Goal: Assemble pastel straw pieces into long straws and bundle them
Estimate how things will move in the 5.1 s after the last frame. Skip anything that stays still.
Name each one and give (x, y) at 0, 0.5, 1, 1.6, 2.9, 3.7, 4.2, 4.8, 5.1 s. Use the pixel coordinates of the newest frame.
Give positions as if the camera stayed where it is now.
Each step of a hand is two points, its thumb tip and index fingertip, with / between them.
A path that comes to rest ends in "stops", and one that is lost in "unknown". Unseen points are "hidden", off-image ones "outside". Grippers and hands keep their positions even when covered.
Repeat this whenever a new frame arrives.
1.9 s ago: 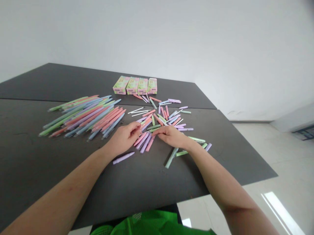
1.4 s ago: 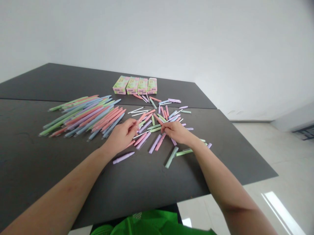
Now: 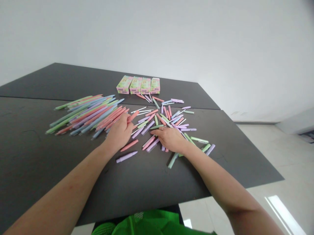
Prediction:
pink straw piece: (132, 117) (124, 110) (121, 109) (136, 119) (137, 120) stops
left hand: (131, 122)/(131, 122) (129, 115)/(128, 122) (127, 114)/(129, 119) (138, 124)/(138, 127) (139, 123)/(137, 128) (139, 124)/(138, 128) (139, 124)/(137, 129) (139, 125)/(135, 131) (140, 125)/(136, 131)
right hand: (160, 136)/(151, 133) (162, 131)/(153, 126) (159, 134)/(151, 131) (172, 122)/(167, 120) (170, 124)/(165, 121) (170, 126)/(166, 125) (166, 128)/(165, 129) (172, 122)/(170, 123) (184, 124)/(182, 123)

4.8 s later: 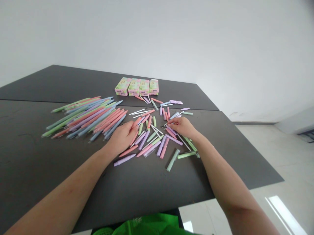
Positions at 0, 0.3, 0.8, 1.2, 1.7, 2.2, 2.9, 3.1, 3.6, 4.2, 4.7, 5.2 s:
right hand: (171, 124)/(169, 125) (183, 125)/(181, 124) (176, 118)/(174, 116) (183, 130)/(183, 129) (170, 124)/(171, 125) (179, 119)/(180, 121) (173, 130)/(170, 131) (175, 120)/(173, 119) (173, 122)/(171, 119) (186, 114)/(181, 113) (167, 112)/(165, 106) (166, 121)/(162, 116)

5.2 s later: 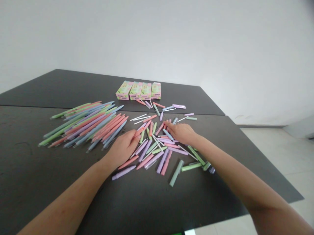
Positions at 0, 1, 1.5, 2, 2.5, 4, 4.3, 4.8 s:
pink straw piece: (139, 132) (138, 134) (138, 133) (138, 133) (138, 134) (125, 124) (126, 125) (128, 126)
pink straw piece: (159, 105) (159, 105) (159, 105) (158, 103) (154, 115) hidden hidden hidden
gray-green straw piece: (157, 110) (159, 118) (160, 123) (160, 124) (160, 124) (160, 124) (160, 124) hidden
pink tapered straw piece: (141, 102) (141, 102) (141, 102) (141, 102) (141, 102) (144, 113) (143, 116) (143, 116)
left hand: (140, 136)/(134, 143) (139, 137)/(135, 144) (139, 136)/(137, 143) (140, 136)/(136, 144) (140, 137)/(136, 144) (126, 127)/(128, 129) (127, 128)/(129, 130) (129, 128)/(131, 127)
right hand: (169, 129)/(165, 122) (153, 112)/(151, 109) (159, 116)/(155, 112) (161, 106)/(161, 104) (160, 114)/(159, 114) (145, 107)/(148, 107) (149, 114)/(147, 111) (180, 104)/(180, 100)

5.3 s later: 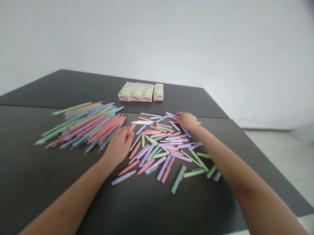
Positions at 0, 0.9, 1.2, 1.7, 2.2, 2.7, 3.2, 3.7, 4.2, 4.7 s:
pink straw piece: (131, 129) (134, 130) (134, 130) (134, 131) (135, 131) (136, 131) (137, 133) (140, 135) (146, 144) (144, 143)
short purple straw piece: (192, 118) (192, 118) (191, 118) (175, 106) (165, 96) hidden hidden hidden hidden hidden
short green straw piece: (195, 123) (195, 123) (192, 121) (189, 119) (187, 117) (182, 116) (185, 117) stops
left hand: (132, 132)/(135, 133) (136, 133)/(136, 136) (136, 134)/(136, 135) (136, 134)/(136, 138) (136, 134)/(137, 136) (137, 136)/(138, 138) (137, 136)/(138, 138) (139, 140)/(141, 137) (152, 150)/(154, 145) (151, 148)/(148, 152)
right hand: (175, 118)/(176, 115) (202, 118)/(200, 117) (193, 123)/(191, 122) (198, 120)/(195, 117) (192, 122)/(190, 119) (186, 121)/(182, 119) (179, 135)/(179, 127) (176, 141)/(173, 134) (164, 152)/(159, 149) (170, 147)/(166, 146)

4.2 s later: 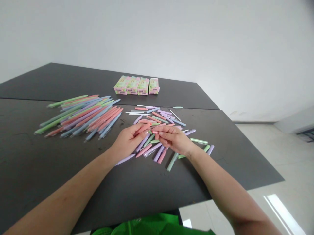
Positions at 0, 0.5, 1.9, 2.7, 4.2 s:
left hand: (149, 132)/(150, 130) (147, 132)/(145, 137) stops
right hand: (159, 133)/(154, 131) (164, 131)/(161, 130) (172, 134)/(174, 136) (178, 131)/(176, 130) (168, 132)/(165, 131)

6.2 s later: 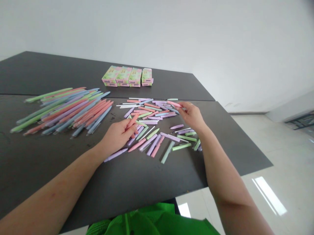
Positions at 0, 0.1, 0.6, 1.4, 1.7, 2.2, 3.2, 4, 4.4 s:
pink straw piece: (132, 121) (132, 121) (132, 121) (132, 122) (140, 128) (142, 134) (138, 126) (139, 133) (136, 127)
pink straw piece: (174, 104) (167, 110) (167, 116) (169, 117) (168, 114) (163, 115) (157, 118) (146, 119) (142, 116)
left hand: (138, 125)/(136, 132) (138, 125)/(136, 132) (138, 125)/(136, 132) (138, 126)/(137, 132) (140, 128)/(145, 129) (141, 133)/(145, 132) (136, 129)/(142, 124) (144, 129)/(145, 131) (140, 126)/(142, 128)
right hand: (178, 108)/(175, 106) (173, 113)/(170, 111) (169, 109)/(167, 111) (166, 112)/(165, 113) (170, 107)/(170, 110) (165, 109)/(164, 110) (161, 112)/(159, 114) (154, 121)/(151, 117) (154, 131)/(150, 133)

